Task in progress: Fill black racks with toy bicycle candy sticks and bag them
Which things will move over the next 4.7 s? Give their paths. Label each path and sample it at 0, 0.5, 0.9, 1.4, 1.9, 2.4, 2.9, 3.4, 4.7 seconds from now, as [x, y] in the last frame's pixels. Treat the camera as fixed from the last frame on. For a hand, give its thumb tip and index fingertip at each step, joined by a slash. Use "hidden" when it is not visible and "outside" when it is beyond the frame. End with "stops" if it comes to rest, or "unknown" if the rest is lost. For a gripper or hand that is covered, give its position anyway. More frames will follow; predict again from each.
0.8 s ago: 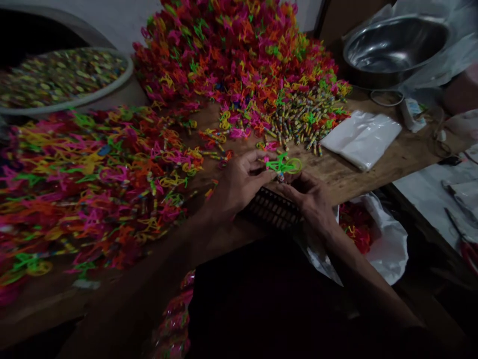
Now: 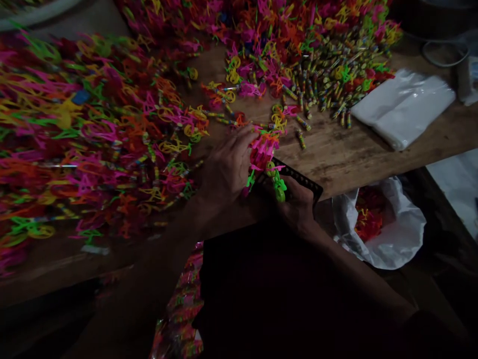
black slotted rack: [284, 182] [282, 180] [278, 183] [279, 184] [283, 183] [279, 185] [275, 180] [266, 173] [267, 177]
green toy bicycle candy stick: [278, 184] [267, 184] [273, 187] [265, 190] hidden hidden hidden [246, 181] [241, 183]
yellow toy bicycle candy stick: [278, 118] [278, 118] [278, 118] [278, 118] [278, 118] [278, 118] [287, 110] [290, 157] [263, 152]
left hand: [250, 151]/[260, 135] [254, 150]/[263, 132] [242, 177]/[231, 148] [245, 174]/[232, 147] [268, 172]/[258, 139] [286, 173]/[264, 128] [261, 160]/[259, 128] [253, 143]/[241, 114] [256, 145]/[245, 118]
right hand: [272, 189]/[270, 181] [268, 186]/[265, 181] [268, 190]/[265, 185] [266, 192]/[261, 190] [264, 191]/[260, 195] [289, 125]/[283, 128] [278, 110]/[275, 103] [301, 162]/[299, 158] [266, 157]/[258, 157]

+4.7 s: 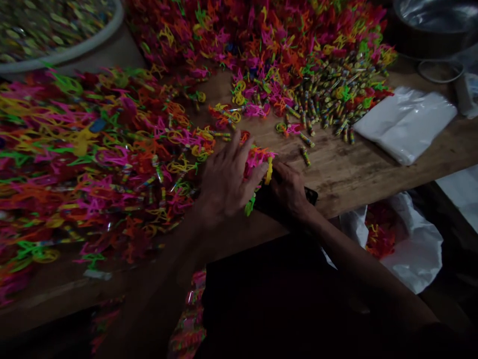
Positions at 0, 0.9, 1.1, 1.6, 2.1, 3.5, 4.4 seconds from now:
yellow toy bicycle candy stick: [269, 170] [260, 174] stops
pink and green toy bicycle candy stick: hidden hidden [251, 101] [236, 81] [274, 161] [265, 205] [257, 191]
left hand: [263, 165]/[252, 139] [267, 164]/[269, 152] [258, 166]/[261, 156] [257, 166]/[262, 158] [259, 162]/[262, 155] [258, 161]/[266, 157] [262, 188]/[260, 155]
right hand: [272, 175]/[265, 175] [283, 167]/[275, 162] [277, 136]/[273, 141] [238, 114]/[229, 113] [292, 160]/[293, 159] [262, 207]/[259, 210] [254, 210]/[249, 210]

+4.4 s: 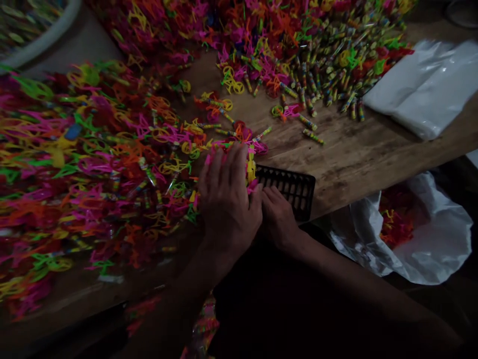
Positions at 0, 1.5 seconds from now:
pink and green toy bicycle candy stick: [254, 186] [252, 206]
left hand: [258, 183]/[252, 145] [230, 212]/[205, 180]

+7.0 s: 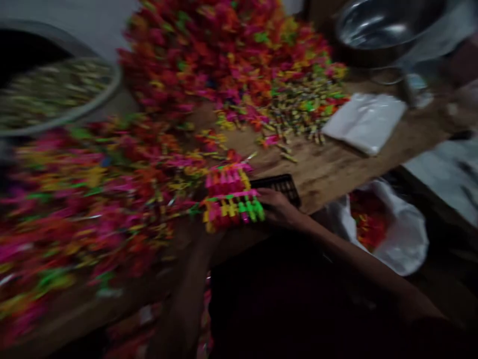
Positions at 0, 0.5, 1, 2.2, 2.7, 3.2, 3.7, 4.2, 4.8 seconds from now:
black slotted rack: [255, 197] [246, 202] [248, 203] [242, 204] stops
green toy bicycle candy stick: [251, 209] [239, 214] [236, 215] [218, 217] [218, 217] [218, 217] [218, 217] [218, 217] hidden
yellow toy bicycle candy stick: [244, 179] [233, 184] [233, 185] [227, 186] stops
pink and green toy bicycle candy stick: [258, 207] [246, 210] [243, 212] [222, 210] stops
yellow, orange and red toy bicycle candy stick: hidden [198, 138] [198, 138] [197, 136] [243, 161] [251, 175] [249, 191] [246, 183] [240, 178]
right hand: [246, 211]/[244, 214] [243, 213]/[241, 216] [242, 214]/[241, 216] [205, 139]/[202, 137] [263, 163]/[260, 168] [264, 183]/[260, 180] [255, 200]/[256, 198] [245, 189]/[239, 187] [242, 187]/[237, 186]

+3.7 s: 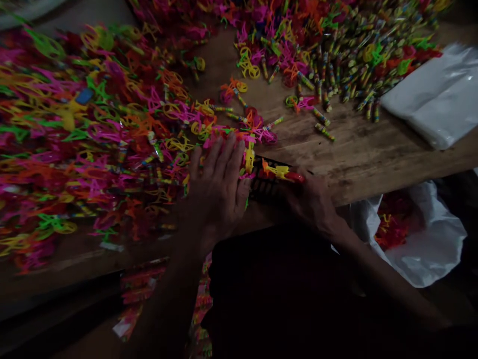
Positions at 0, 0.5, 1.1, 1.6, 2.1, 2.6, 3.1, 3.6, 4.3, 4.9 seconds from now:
pink and green toy bicycle candy stick: [243, 190] [243, 190] [243, 190] [243, 190] [243, 190] [243, 190] [243, 190] [243, 190] [243, 190] [239, 203]
yellow, orange and red toy bicycle candy stick: [280, 173] [275, 160] [267, 150] [266, 156] [268, 158] [268, 158] [270, 154] [260, 161] [259, 148] hidden
left hand: [249, 178]/[246, 140] [249, 197]/[247, 152] [255, 161]/[257, 121] [248, 182]/[244, 174] [246, 175]/[244, 169] [253, 183]/[239, 149] [249, 171]/[257, 130] [249, 169]/[258, 134] [259, 152]/[265, 131] [258, 153]/[268, 144]
right hand: [280, 182]/[281, 179] [270, 166]/[262, 161] [265, 161]/[259, 158] [264, 162]/[258, 159] [263, 163]/[260, 166] [265, 163]/[259, 160] [263, 162]/[257, 160] [261, 164]/[255, 165] [257, 163]/[252, 164] [266, 130]/[266, 127]

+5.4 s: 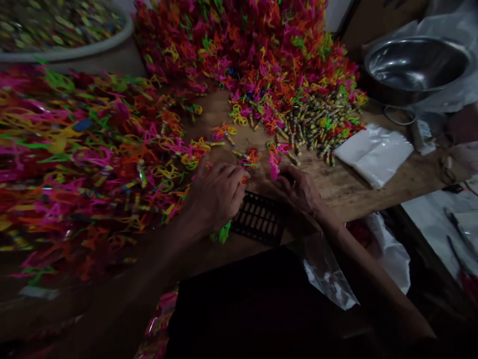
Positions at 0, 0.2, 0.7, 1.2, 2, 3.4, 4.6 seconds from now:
pink and orange toy bicycle candy stick: [274, 166] [274, 188] [253, 214] [245, 221] [245, 227] [235, 225] hidden
left hand: [246, 182]/[251, 178] [247, 182]/[252, 179] [246, 181]/[248, 178] [244, 181]/[254, 171] [239, 205]/[252, 197] [241, 230]/[246, 208] [250, 201]/[251, 167]
right hand: [281, 180]/[278, 181] [272, 196]/[270, 194] [249, 223]/[245, 219] [246, 225]/[238, 224] [242, 230]/[238, 229] [239, 229]/[233, 226] [257, 137]/[256, 136]

